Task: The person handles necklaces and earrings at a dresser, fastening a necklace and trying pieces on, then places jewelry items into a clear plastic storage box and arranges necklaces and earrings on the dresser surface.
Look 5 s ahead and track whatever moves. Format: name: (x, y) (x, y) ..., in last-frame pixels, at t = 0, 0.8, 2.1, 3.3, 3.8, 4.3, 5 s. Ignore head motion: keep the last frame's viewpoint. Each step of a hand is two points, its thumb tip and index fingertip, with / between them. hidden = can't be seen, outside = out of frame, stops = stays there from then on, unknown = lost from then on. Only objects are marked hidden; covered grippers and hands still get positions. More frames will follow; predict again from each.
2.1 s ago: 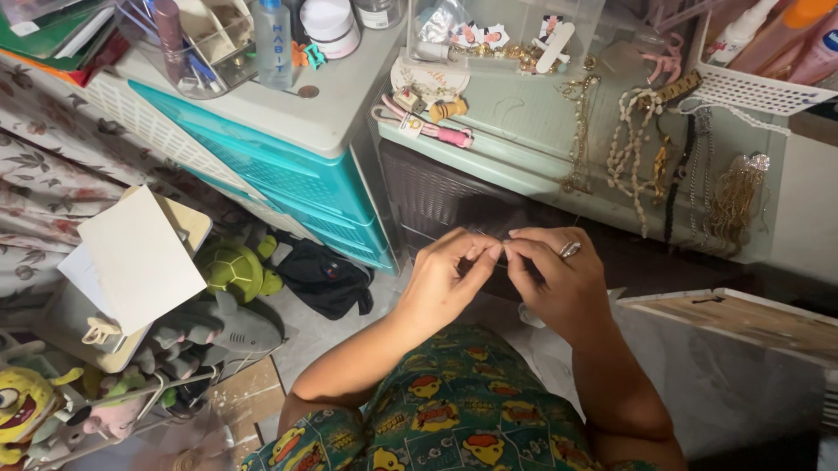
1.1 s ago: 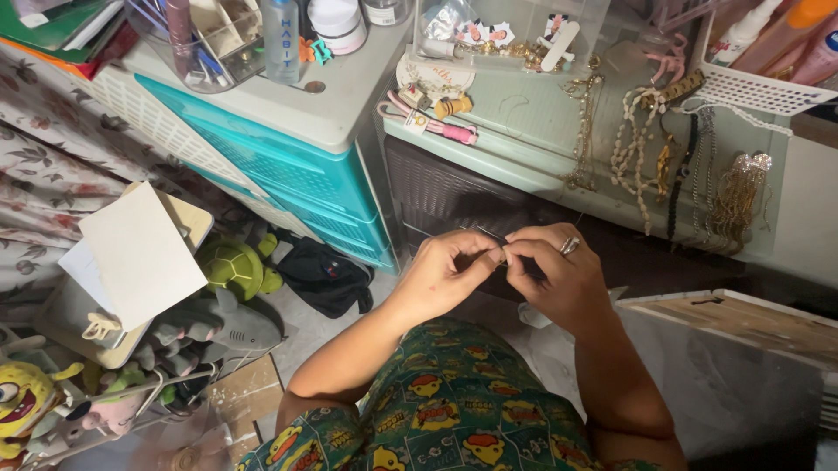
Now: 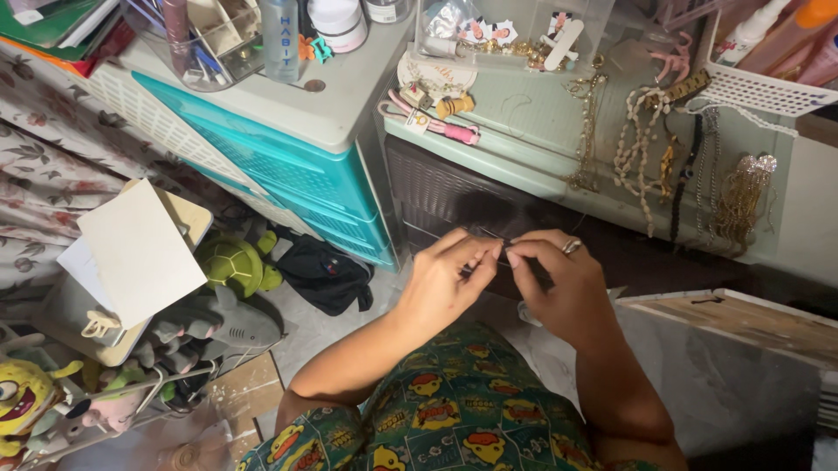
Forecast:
thin gold chain necklace: (504, 246) (565, 267) (517, 323) (528, 227) (578, 183) (625, 121) (613, 61)
left hand: (496, 256)/(502, 242) (554, 290)/(561, 268) (461, 301)/(476, 268) (442, 134)/(456, 106) (550, 203)/(545, 195) (560, 150)/(550, 149) outside
right hand: (517, 257)/(518, 248) (570, 275)/(572, 267) (568, 333)/(564, 331) (609, 225)/(606, 233) (649, 154)/(642, 159) (760, 109)/(744, 70) (653, 130)/(637, 122)

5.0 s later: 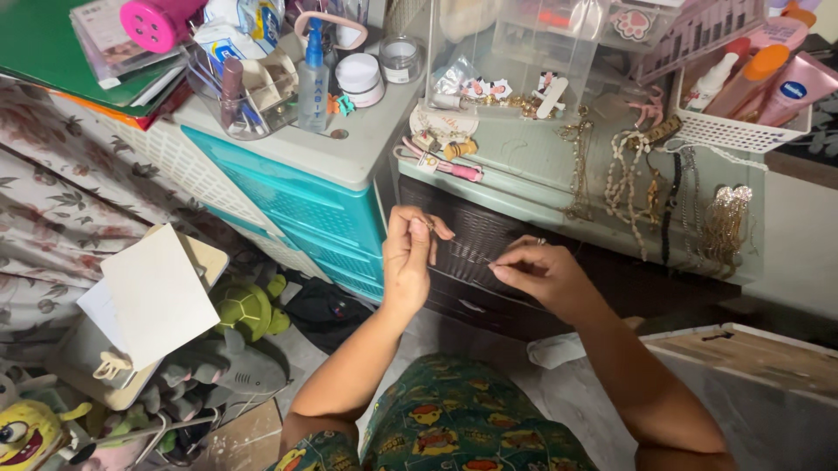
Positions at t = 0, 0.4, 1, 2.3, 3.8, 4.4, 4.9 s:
thin gold chain necklace: (469, 254) (483, 240) (567, 199) (822, 73) outside hidden hidden
left hand: (418, 220)/(429, 226) (411, 203)/(422, 208) (550, 209)/(549, 204) (530, 89)/(556, 123) outside unknown
right hand: (501, 277)/(496, 271) (544, 249)/(546, 225) (597, 169)/(596, 153) outside unknown

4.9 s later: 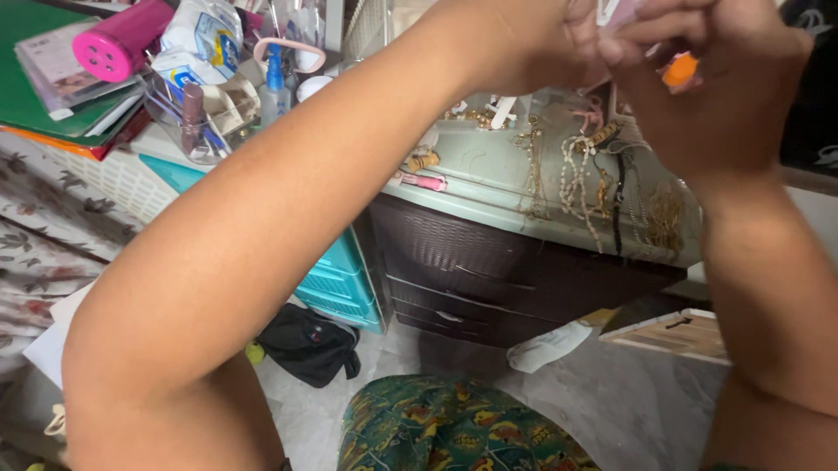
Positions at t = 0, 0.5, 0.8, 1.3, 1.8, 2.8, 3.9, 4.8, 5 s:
thin gold chain necklace: (542, 100) (505, 86) (467, 81) (416, 113) (408, 154) (523, 115) (511, 99) (522, 64) (515, 79)
left hand: (599, 71)/(566, 67) outside (401, 22)/(396, 21) (348, 145)/(348, 143) (387, 220)/(393, 217) (495, 148)/(497, 156) (482, 102)/(477, 113) (502, 54)/(490, 59) (486, 91)/(475, 97)
right hand: (647, 17)/(665, 14) (535, 164)/(522, 161) (554, 118)/(532, 123) (530, 55)/(515, 68) (442, 49)/(429, 61) (558, 61)/(549, 62) (547, 81)/(539, 89) (567, 51)/(559, 53) (562, 44)/(558, 48)

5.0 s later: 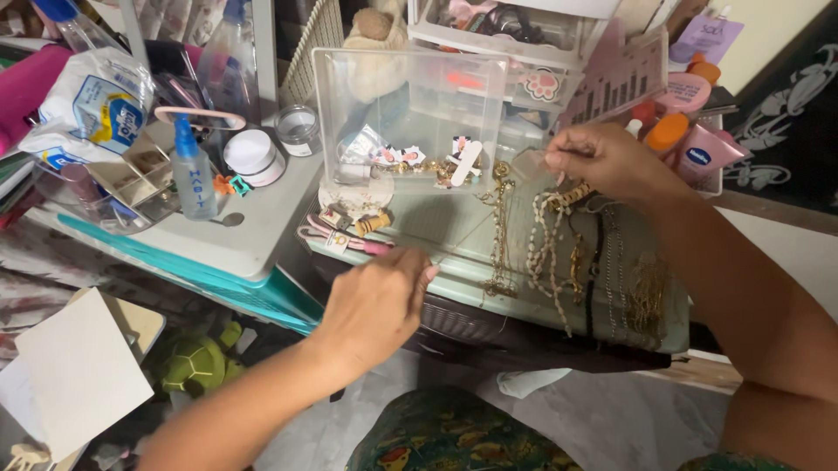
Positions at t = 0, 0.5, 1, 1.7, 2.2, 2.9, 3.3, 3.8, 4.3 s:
thin gold chain necklace: (482, 222) (485, 216) (479, 214) (497, 232) (493, 224) (491, 223) (483, 224) (475, 236) (467, 241)
left hand: (430, 271)/(417, 272) (428, 289)/(423, 301) (468, 209)/(494, 182) (482, 302)/(479, 306) (507, 296)/(506, 297) (485, 284)/(475, 293) (491, 300)/(487, 299) (458, 324)/(458, 322) (423, 168)/(417, 157)
right hand: (551, 161)/(546, 160) (547, 120)/(544, 119) (476, 203)/(474, 192) (519, 176)/(515, 173) (499, 174)/(500, 169) (493, 164)/(489, 157) (485, 162)/(483, 157) (480, 168)/(476, 157) (486, 164)/(491, 149)

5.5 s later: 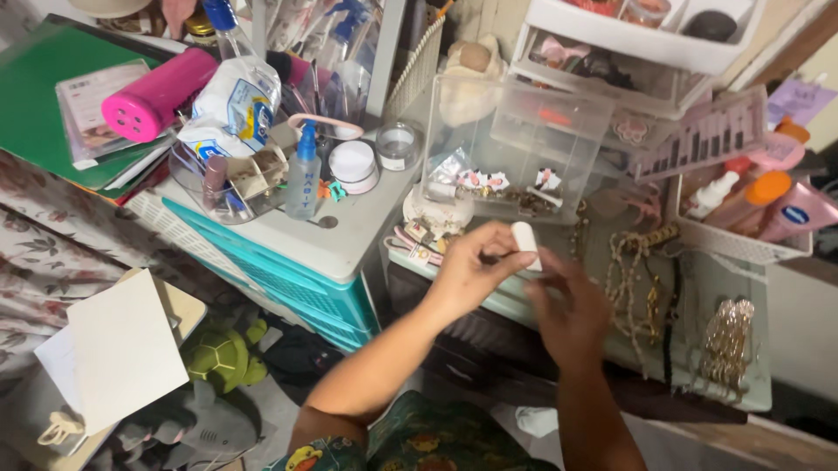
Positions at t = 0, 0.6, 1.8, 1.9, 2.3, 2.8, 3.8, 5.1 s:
small white oblong card: (526, 246) (478, 270) (491, 258) (494, 267) (484, 265) (331, 200) (463, 280) (481, 279)
left hand: (527, 259)/(523, 246) (464, 284)/(465, 265) (453, 308)/(461, 269) (454, 311)/(467, 273) (452, 312)/(467, 274) (300, 241)/(288, 231) (433, 293)/(433, 275) (438, 301)/(448, 280)
right hand: (535, 283)/(549, 258) (482, 282)/(482, 274) (483, 286)/(481, 278) (485, 288)/(482, 280) (481, 289)/(482, 281) (507, 279)/(496, 280) (465, 289)/(465, 287) (489, 271)/(488, 272)

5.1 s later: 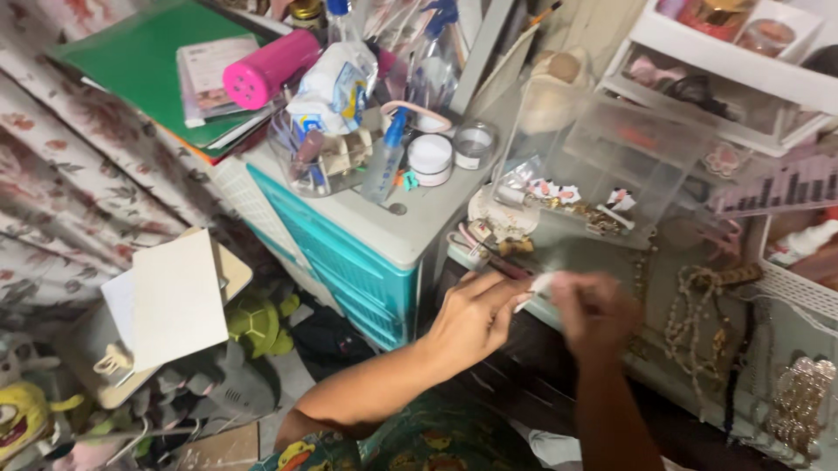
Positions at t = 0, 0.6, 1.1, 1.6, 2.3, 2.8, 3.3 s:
fine chain necklace: hidden hidden (610, 227) (591, 218) (641, 174) (729, 118) (798, 104)
left hand: (511, 300)/(527, 281) (373, 126)/(378, 102) (376, 120)/(373, 106) (377, 120)/(374, 89) (483, 181)/(488, 153) (648, 156)/(660, 153) (643, 76)/(650, 102)
right hand: (562, 281)/(560, 281) (668, 286)/(658, 280) (620, 205)/(623, 196) (588, 209)/(589, 204) (677, 104)/(692, 100) unknown

